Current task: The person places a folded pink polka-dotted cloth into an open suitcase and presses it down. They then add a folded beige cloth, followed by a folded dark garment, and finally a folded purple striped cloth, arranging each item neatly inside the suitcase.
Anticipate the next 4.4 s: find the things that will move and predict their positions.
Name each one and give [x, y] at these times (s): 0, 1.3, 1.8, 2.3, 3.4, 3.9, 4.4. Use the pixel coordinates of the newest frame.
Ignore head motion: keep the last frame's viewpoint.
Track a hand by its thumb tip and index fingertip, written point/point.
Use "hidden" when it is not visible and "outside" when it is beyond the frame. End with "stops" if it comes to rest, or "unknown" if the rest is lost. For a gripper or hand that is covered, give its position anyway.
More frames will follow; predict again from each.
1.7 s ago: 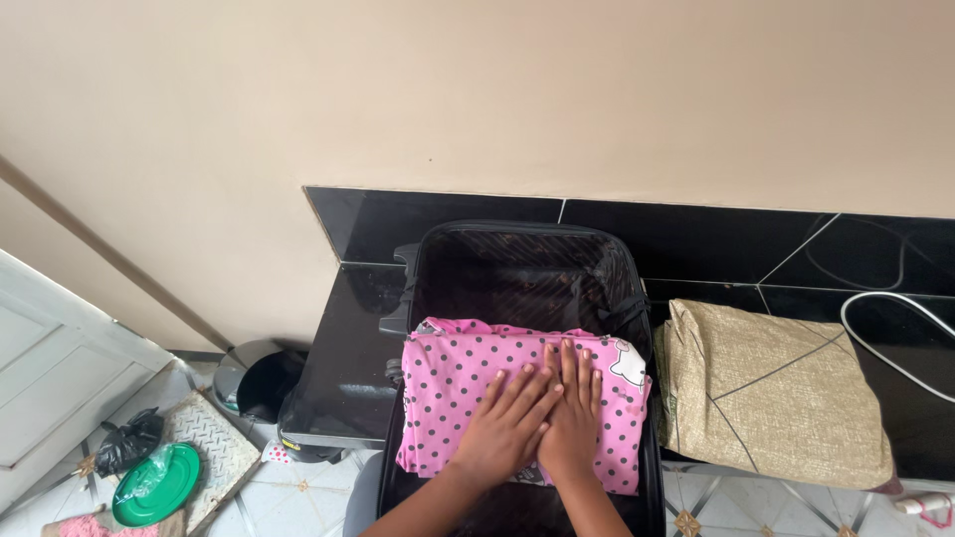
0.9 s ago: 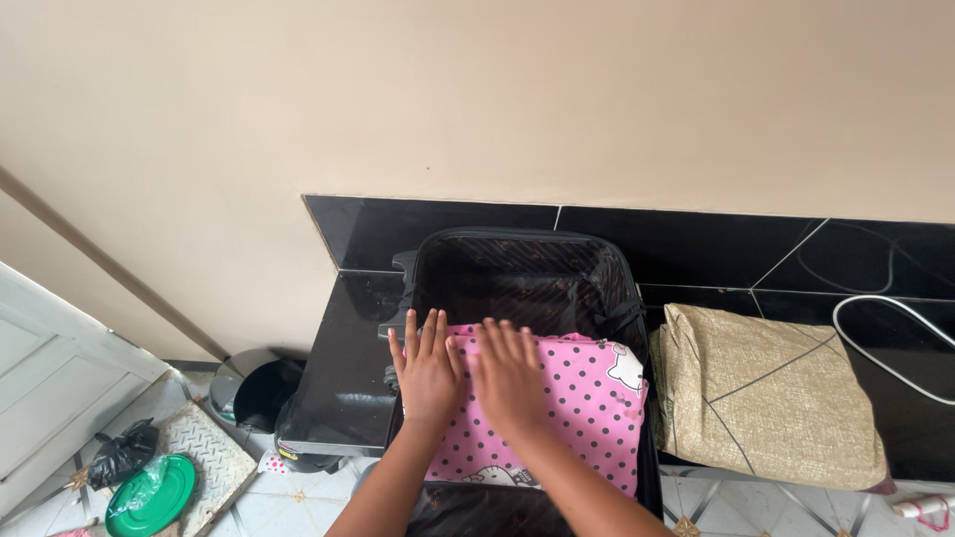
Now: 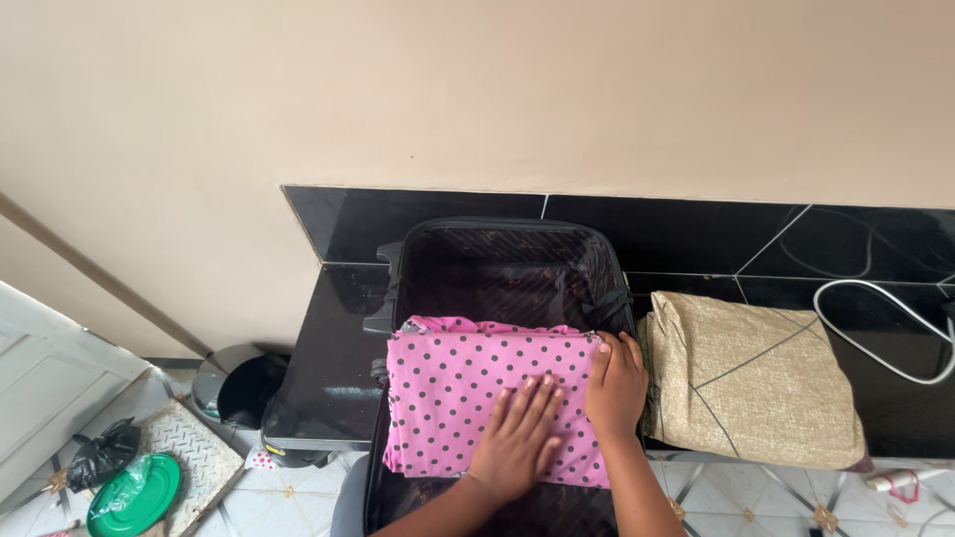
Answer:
pink polka-dotted cloth: [507, 403] [506, 408] [501, 386] stops
left hand: [557, 436]/[557, 387] [488, 331]/[478, 342] [479, 296]/[471, 315] stops
right hand: [604, 347]/[598, 337] [475, 404]/[486, 351] [483, 363]/[507, 321] [594, 372]/[627, 346] [544, 389]/[574, 352] [545, 365]/[565, 329] [523, 337]/[527, 313]

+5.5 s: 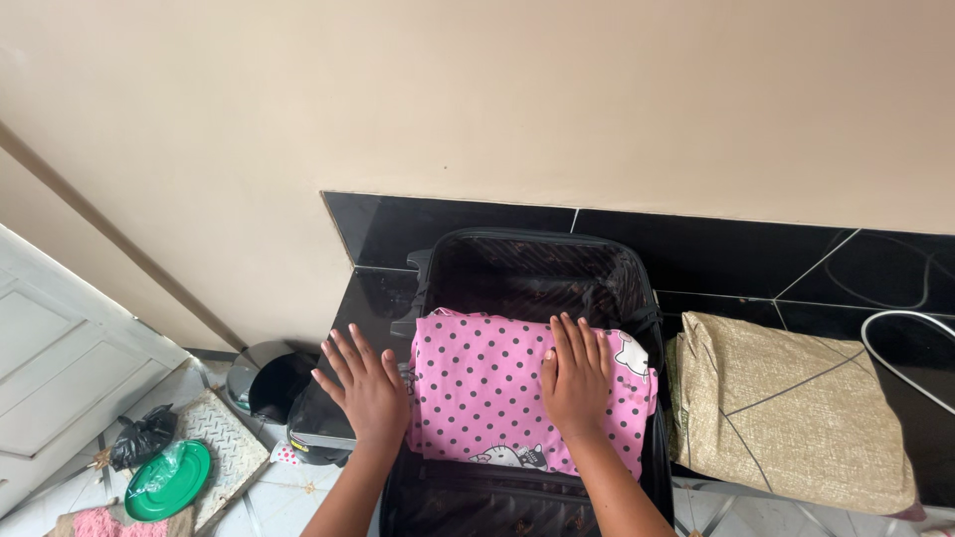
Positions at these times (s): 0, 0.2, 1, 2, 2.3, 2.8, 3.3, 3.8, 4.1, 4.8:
left hand: [390, 352]/[354, 325] [498, 390]/[479, 346] [462, 369]/[445, 329] [456, 335]/[442, 301] [479, 310]/[467, 288] [470, 288]/[459, 322] [461, 291]/[455, 321] stops
right hand: [553, 351]/[556, 318] [553, 349]/[556, 317] [556, 346]/[559, 314] [554, 341]/[557, 311] [554, 342]/[557, 312] [556, 344]/[560, 313] [454, 377]/[458, 337] [591, 360]/[613, 331] [465, 359]/[475, 321] [573, 374]/[624, 350]

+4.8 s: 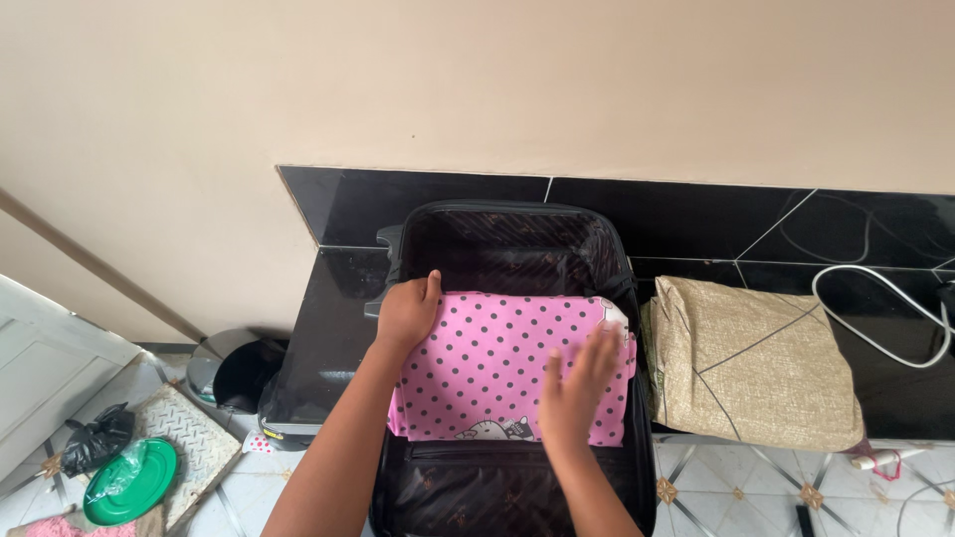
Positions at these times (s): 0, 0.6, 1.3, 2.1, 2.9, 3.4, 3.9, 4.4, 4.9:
left hand: [436, 272]/[432, 304] [432, 274]/[429, 305] [431, 274]/[428, 306] [479, 364]/[470, 322] [489, 397]/[471, 354] [454, 447]/[441, 403] [508, 363]/[479, 321] [428, 363]/[390, 334] [433, 298]/[419, 289]
right hand: [554, 348]/[602, 321] [499, 389]/[535, 347] [521, 334]/[547, 291] stops

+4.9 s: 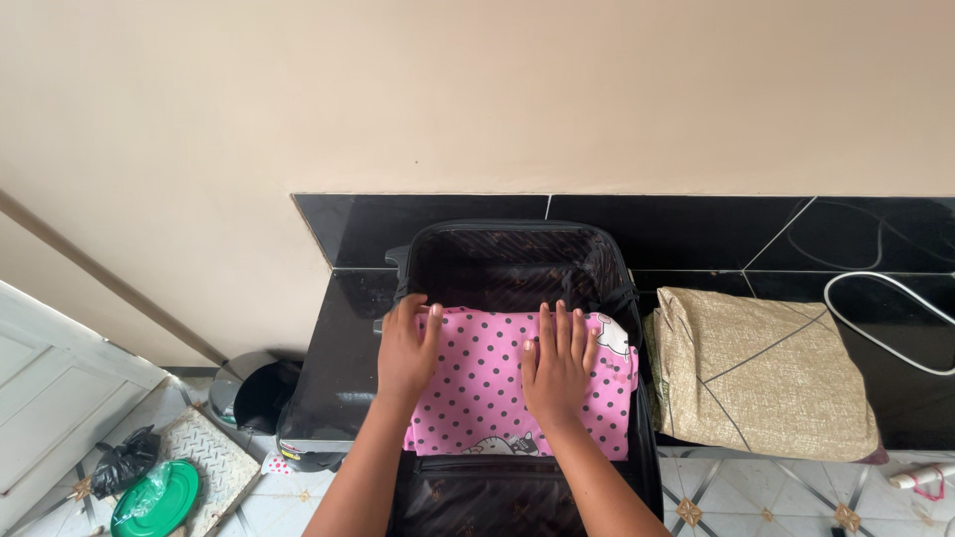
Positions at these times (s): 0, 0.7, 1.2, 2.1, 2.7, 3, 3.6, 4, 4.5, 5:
left hand: [437, 308]/[423, 299] [442, 281]/[444, 314] [438, 284]/[446, 314] [437, 283]/[446, 313] [436, 282]/[444, 311] [435, 282]/[443, 311] [436, 284]/[444, 312] [436, 284]/[442, 313] [433, 285]/[441, 313] [522, 378]/[504, 330]
right hand: [529, 341]/[546, 305] [530, 341]/[545, 305] [416, 383]/[429, 336] [434, 367]/[442, 325] [594, 355]/[616, 325] [472, 351]/[481, 314] [601, 347]/[623, 320] [438, 358]/[456, 315] [502, 409]/[567, 348] [528, 425]/[601, 367]

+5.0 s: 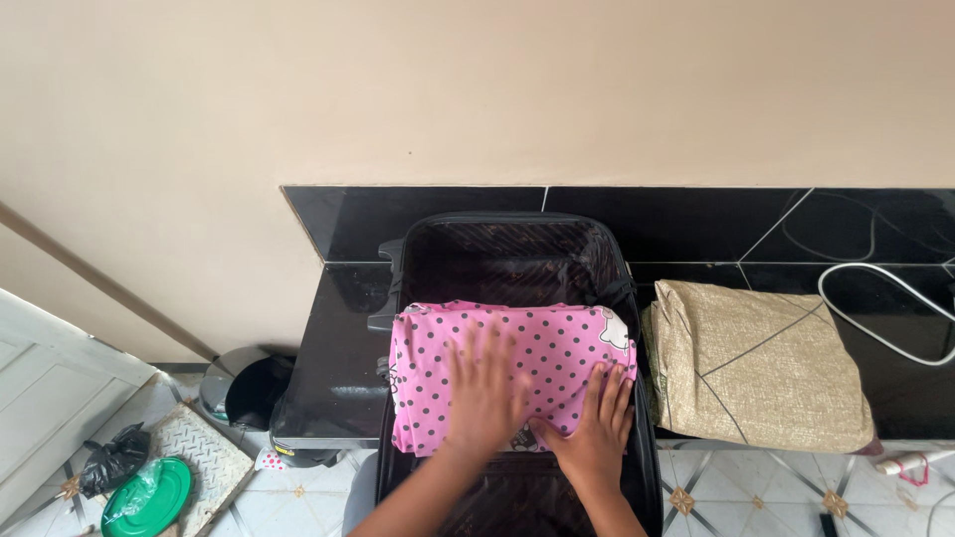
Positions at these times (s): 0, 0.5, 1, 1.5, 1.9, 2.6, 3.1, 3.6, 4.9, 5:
pink polka-dotted cloth: [512, 379] [514, 379] [513, 382] [514, 383] [516, 398] [518, 389] [510, 389] [520, 403] [514, 397] [518, 382]
left hand: [524, 375]/[506, 328] [438, 437]/[427, 394] [415, 349]/[395, 343] [438, 359]/[399, 359] [438, 410]/[411, 345] [445, 292]/[436, 301] [483, 329]/[501, 311] [524, 347]/[512, 355] [422, 340]/[417, 335] [421, 325]/[416, 322]
right hand: [529, 422]/[602, 363] [539, 419]/[606, 365] [601, 345]/[644, 336] [575, 350]/[610, 358] [598, 409]/[618, 371] [574, 362]/[591, 315] [511, 356]/[529, 339] [527, 383]/[545, 359] [594, 345]/[597, 344] [594, 329]/[599, 333]

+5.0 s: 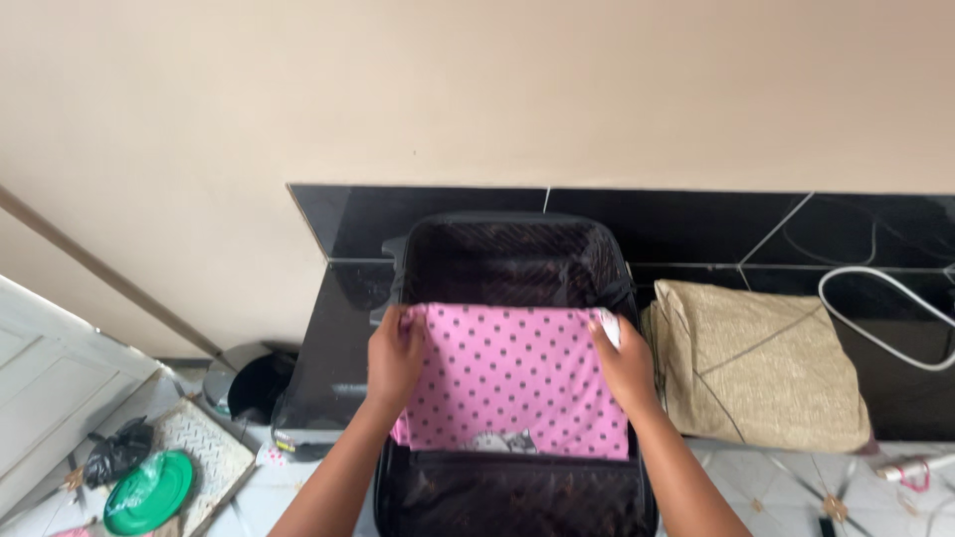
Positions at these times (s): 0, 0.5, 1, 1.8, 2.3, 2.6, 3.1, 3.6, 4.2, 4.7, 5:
pink polka-dotted cloth: [513, 380] [511, 386] [513, 391] [516, 400] [520, 362] [525, 286] [507, 331] [511, 313] [506, 324] [496, 320] [505, 319]
left hand: [420, 323]/[415, 320] [429, 327]/[402, 329] [446, 362]/[430, 342] [433, 360]/[406, 352] [433, 310]/[406, 315] [442, 232]/[424, 249] [431, 285]/[430, 295] [506, 289]/[500, 257] [479, 304]/[451, 267] [437, 287]/[418, 265] [492, 306]/[481, 272]
right hand: [588, 329]/[593, 334] [582, 330]/[592, 330] [595, 349]/[610, 346] [584, 380]/[587, 367] [593, 320]/[604, 307] [589, 240]/[590, 245] [563, 290]/[588, 287] [507, 285]/[513, 253] [548, 362]/[572, 282] [528, 343]/[552, 272] [510, 339]/[513, 278]

